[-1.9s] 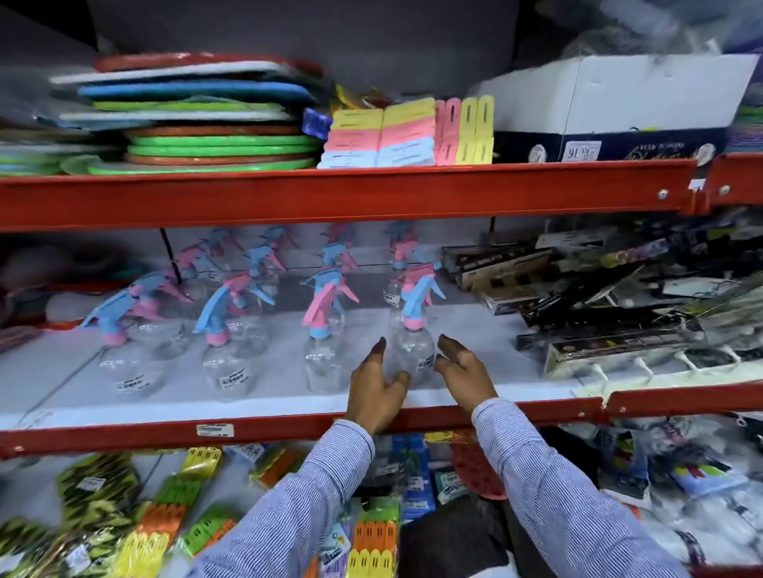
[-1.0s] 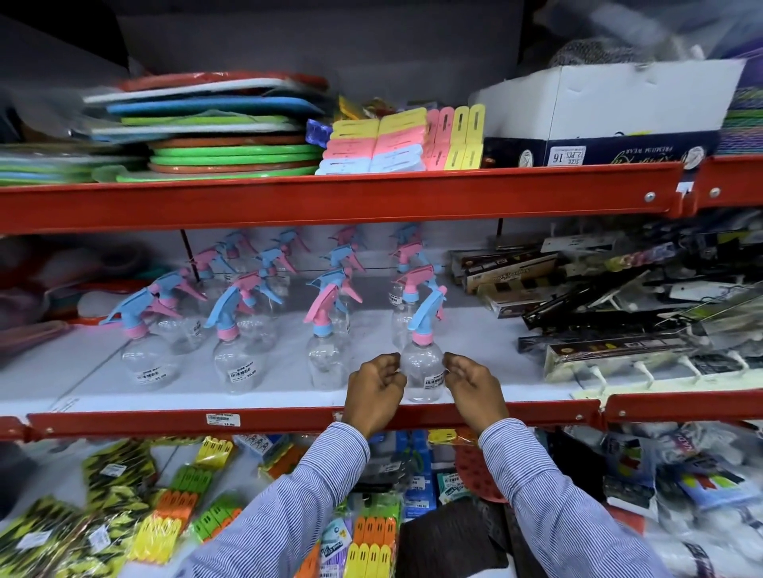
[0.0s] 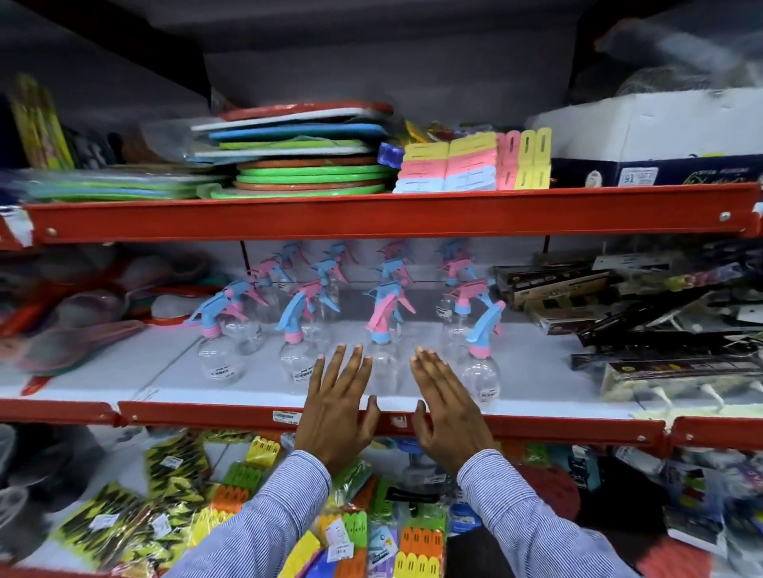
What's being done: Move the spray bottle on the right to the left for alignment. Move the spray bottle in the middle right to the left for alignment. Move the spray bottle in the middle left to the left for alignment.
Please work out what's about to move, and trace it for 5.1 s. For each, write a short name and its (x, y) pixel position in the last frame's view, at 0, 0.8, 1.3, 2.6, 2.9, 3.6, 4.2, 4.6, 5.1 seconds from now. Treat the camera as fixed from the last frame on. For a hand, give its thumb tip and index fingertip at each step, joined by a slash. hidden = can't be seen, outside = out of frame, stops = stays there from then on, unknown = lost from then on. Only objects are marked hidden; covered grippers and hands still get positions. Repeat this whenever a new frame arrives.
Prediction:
clear spray bottle with blue head: (216, 341) (216, 341) (216, 341) (216, 341) (216, 341) (216, 341) (216, 341) (214, 341) (204, 353)
left hand: (373, 400)/(368, 362) (363, 380)/(367, 357) (357, 387)/(366, 364) (271, 380)/(273, 344) (267, 377)/(278, 351) (239, 389)/(244, 355) (188, 379)/(176, 340) (191, 371)/(199, 340) (172, 381)/(188, 353)
right hand: (421, 403)/(414, 358) (402, 379)/(399, 360) (401, 386)/(401, 366) (305, 376)/(315, 351) (310, 383)/(309, 363) (287, 396)/(293, 354) (215, 378)/(236, 341) (219, 367)/(224, 350) (212, 381)/(217, 365)

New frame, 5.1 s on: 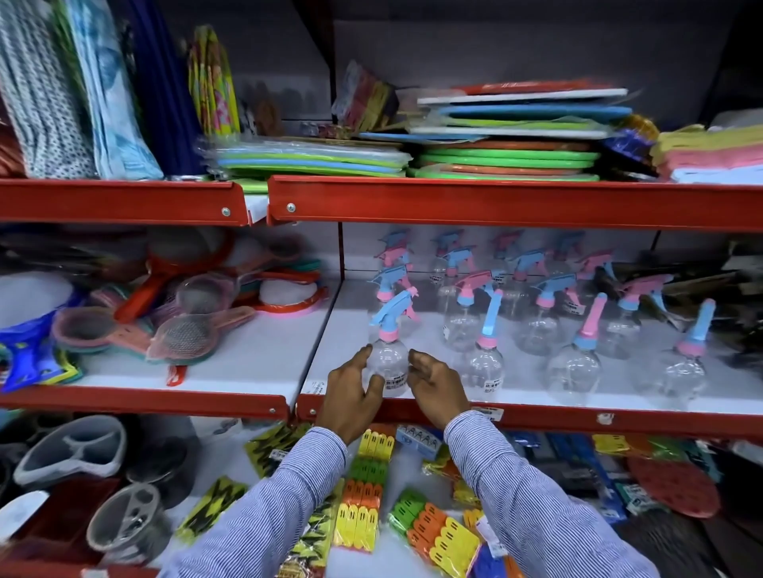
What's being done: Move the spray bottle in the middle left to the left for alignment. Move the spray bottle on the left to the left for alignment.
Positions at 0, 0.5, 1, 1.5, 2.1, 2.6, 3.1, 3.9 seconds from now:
left hand: (377, 375)/(385, 346) (379, 374)/(369, 351) (370, 368)/(375, 351) (370, 370)/(371, 349) (432, 380)/(439, 364) (490, 385)/(465, 354) (477, 383)/(473, 354) (477, 386)/(473, 354)
right hand: (407, 375)/(401, 358) (407, 375)/(409, 349) (409, 377)/(410, 357) (409, 379)/(411, 358) (520, 389)/(509, 372) (506, 382)/(496, 362) (514, 386)/(504, 369) (515, 386)/(507, 371)

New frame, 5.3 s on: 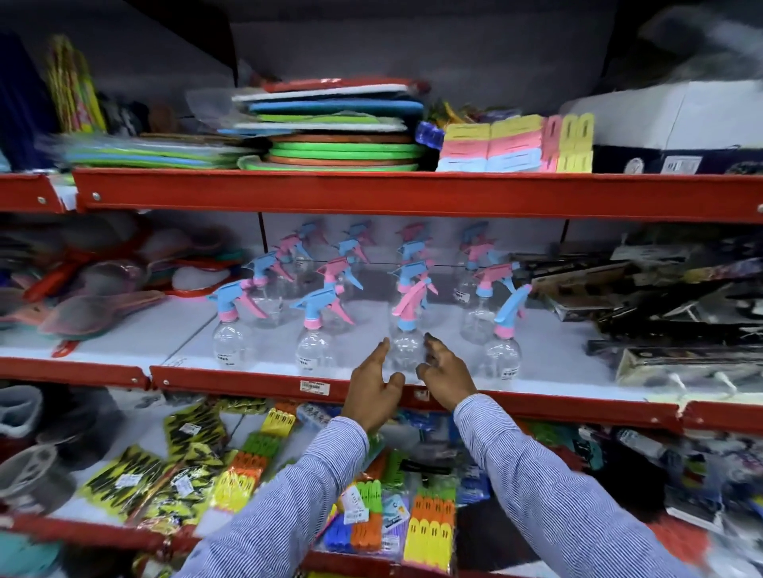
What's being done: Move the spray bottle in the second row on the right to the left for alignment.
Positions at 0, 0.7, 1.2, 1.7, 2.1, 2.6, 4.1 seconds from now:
left hand: (397, 376)/(385, 340) (392, 368)/(393, 336) (395, 368)/(388, 330) (392, 368)/(379, 329) (413, 370)/(405, 330) (506, 380)/(479, 346) (493, 378)/(477, 341)
right hand: (418, 366)/(424, 334) (427, 369)/(427, 346) (427, 370)/(427, 351) (434, 375)/(434, 348) (500, 381)/(491, 362) (518, 375)/(524, 346) (521, 376)/(516, 356)

